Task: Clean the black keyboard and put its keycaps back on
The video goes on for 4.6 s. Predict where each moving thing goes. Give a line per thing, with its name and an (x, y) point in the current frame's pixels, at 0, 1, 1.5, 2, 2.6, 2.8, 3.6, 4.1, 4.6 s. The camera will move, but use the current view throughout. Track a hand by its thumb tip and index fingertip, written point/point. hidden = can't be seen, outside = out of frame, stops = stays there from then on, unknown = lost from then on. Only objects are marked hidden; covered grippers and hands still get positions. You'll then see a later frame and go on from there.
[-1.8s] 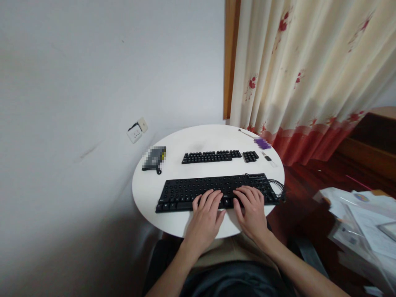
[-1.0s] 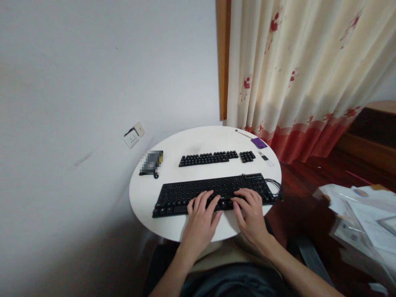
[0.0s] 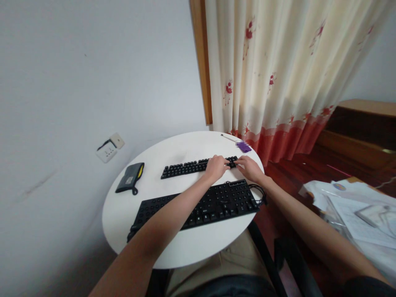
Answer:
black keycap: hidden (229, 167) (228, 167) (225, 186) (239, 202) (239, 204) hidden hidden hidden
black keycap: hidden (234, 166) (232, 168) (233, 168) (236, 164) (239, 162) (242, 202) (242, 204) (244, 200)
left hand: (229, 167)/(229, 162) (229, 168)/(230, 169) (228, 169)/(229, 169) (225, 186)/(226, 185) (240, 205)/(241, 204) (241, 207)/(241, 206) stops
right hand: (237, 165)/(232, 164) (235, 168)/(231, 167) (233, 169)/(231, 171) (233, 169)/(232, 170) (237, 164)/(235, 165) (241, 162)/(240, 161) (244, 204)/(242, 205) (244, 204)/(243, 207) (245, 200)/(245, 201)

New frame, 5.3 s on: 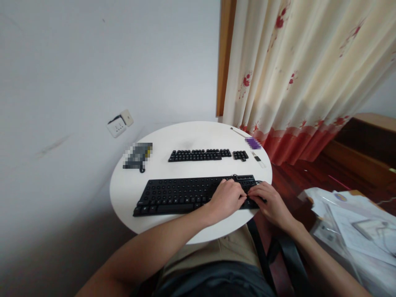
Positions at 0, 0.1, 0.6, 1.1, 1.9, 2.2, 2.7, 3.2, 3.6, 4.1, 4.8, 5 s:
black keycap: hidden hidden hidden hidden (243, 161) (243, 161) (244, 160) (247, 165) (259, 178) (257, 190) (254, 196) hidden
left hand: (246, 198)/(247, 200) (247, 198)/(247, 200) (247, 198)/(246, 199) (250, 201)/(243, 200) (248, 199)/(241, 202) (245, 188)/(239, 195) (245, 190)/(239, 196) (245, 188)/(239, 195) (246, 189)/(240, 196) (243, 193)/(252, 195) (243, 195)/(251, 199) (244, 195)/(251, 198)
right hand: (251, 196)/(248, 200) (251, 196)/(247, 199) (252, 197)/(247, 200) (253, 201)/(247, 199) (253, 194)/(250, 198) (250, 164)/(246, 161) (246, 162)/(243, 161) (248, 164)/(248, 165) (261, 179)/(260, 178) (259, 192)/(258, 192) (256, 197)/(253, 199) (257, 198)/(254, 199)

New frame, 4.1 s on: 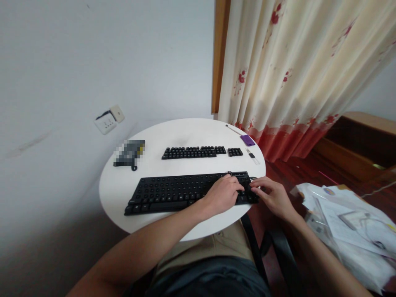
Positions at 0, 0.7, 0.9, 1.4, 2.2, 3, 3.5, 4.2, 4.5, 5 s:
black keyboard: (191, 192) (191, 192) (191, 192) (191, 192) (191, 192) (191, 192) (200, 191) (196, 190) stops
left hand: (237, 190)/(246, 192) (237, 192)/(245, 195) (238, 192)/(245, 195) (238, 191)/(245, 192) (239, 193)/(243, 197) (187, 183)/(198, 180) (156, 196)/(162, 186) (154, 181)/(158, 170) (161, 155)/(162, 157) (164, 161)/(166, 158)
right hand: (253, 188)/(251, 188) (250, 193)/(247, 196) (250, 194)/(247, 196) (258, 192)/(252, 192) (251, 199)/(243, 196) (245, 200)/(239, 194) (247, 192)/(240, 188) (249, 177)/(245, 174) (208, 155)/(202, 155) (176, 157)/(172, 159)

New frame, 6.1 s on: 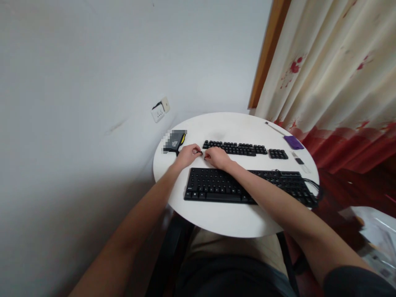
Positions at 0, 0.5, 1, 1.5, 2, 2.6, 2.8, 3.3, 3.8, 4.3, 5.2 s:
wide black keycap: (201, 153) (189, 179) (191, 182) (192, 183) hidden hidden hidden hidden hidden hidden (191, 184)
black keycap: (205, 157) (205, 157) (205, 158) (204, 154) (200, 180) (198, 183) (198, 185) (197, 184) hidden hidden (197, 184)
left hand: (201, 153)/(200, 151) (189, 182)/(189, 179) (191, 183)/(193, 181) (190, 186)/(196, 182) (190, 191)/(197, 182) (190, 191)/(195, 182) (190, 191)/(195, 182) (190, 191)/(195, 182) (190, 191)/(194, 183) (190, 191)/(195, 185) (212, 149)/(214, 148)
right hand: (207, 158)/(207, 159) (206, 158)/(207, 160) (206, 158)/(206, 160) (205, 155)/(204, 153) (199, 182)/(197, 183) (200, 184)/(198, 187) (200, 185)/(198, 187) (202, 188)/(201, 190) (204, 187)/(202, 189) (205, 184)/(199, 188) (224, 161)/(220, 163)

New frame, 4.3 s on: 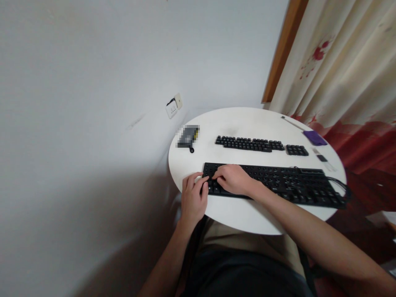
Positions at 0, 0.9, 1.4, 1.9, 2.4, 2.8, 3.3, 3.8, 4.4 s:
black keycap: hidden hidden (224, 144) (224, 148) (225, 149) (226, 149) (226, 150) (225, 155) (218, 178)
black keycap: hidden hidden (228, 145) (227, 150) (227, 156) (225, 172) (223, 179) stops
left hand: (205, 184)/(209, 178) (225, 144)/(227, 142) (223, 147)/(227, 144) (223, 149)/(226, 149) (225, 150)/(227, 150) (227, 151)/(228, 150) (227, 151)/(228, 150) (224, 156)/(224, 154) (218, 178)/(219, 179)
right hand: (219, 178)/(213, 181) (238, 155)/(234, 158) (233, 145)/(231, 145) (229, 151)/(229, 152) (230, 156)/(228, 158) (227, 174)/(226, 174) (225, 179)/(224, 181) (227, 180)/(228, 187) (227, 180)/(228, 187)

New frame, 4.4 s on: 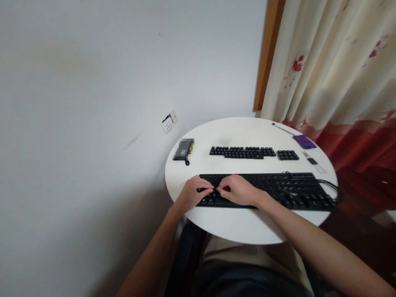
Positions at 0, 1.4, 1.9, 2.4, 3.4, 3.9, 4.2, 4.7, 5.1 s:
left hand: (213, 190)/(214, 191) (212, 190)/(215, 192) (212, 191)/(213, 195) (209, 191)/(212, 186) (224, 148)/(227, 149) (224, 154)/(227, 153) (223, 154)/(226, 153) (225, 158)/(229, 155) (225, 159)/(227, 160)
right hand: (222, 191)/(223, 198) (222, 191)/(226, 198) (222, 191)/(227, 198) (221, 183)/(223, 190) (234, 165)/(234, 173) (232, 167)/(231, 170) (236, 150)/(232, 148) (233, 158)/(231, 157) (231, 162)/(231, 162)

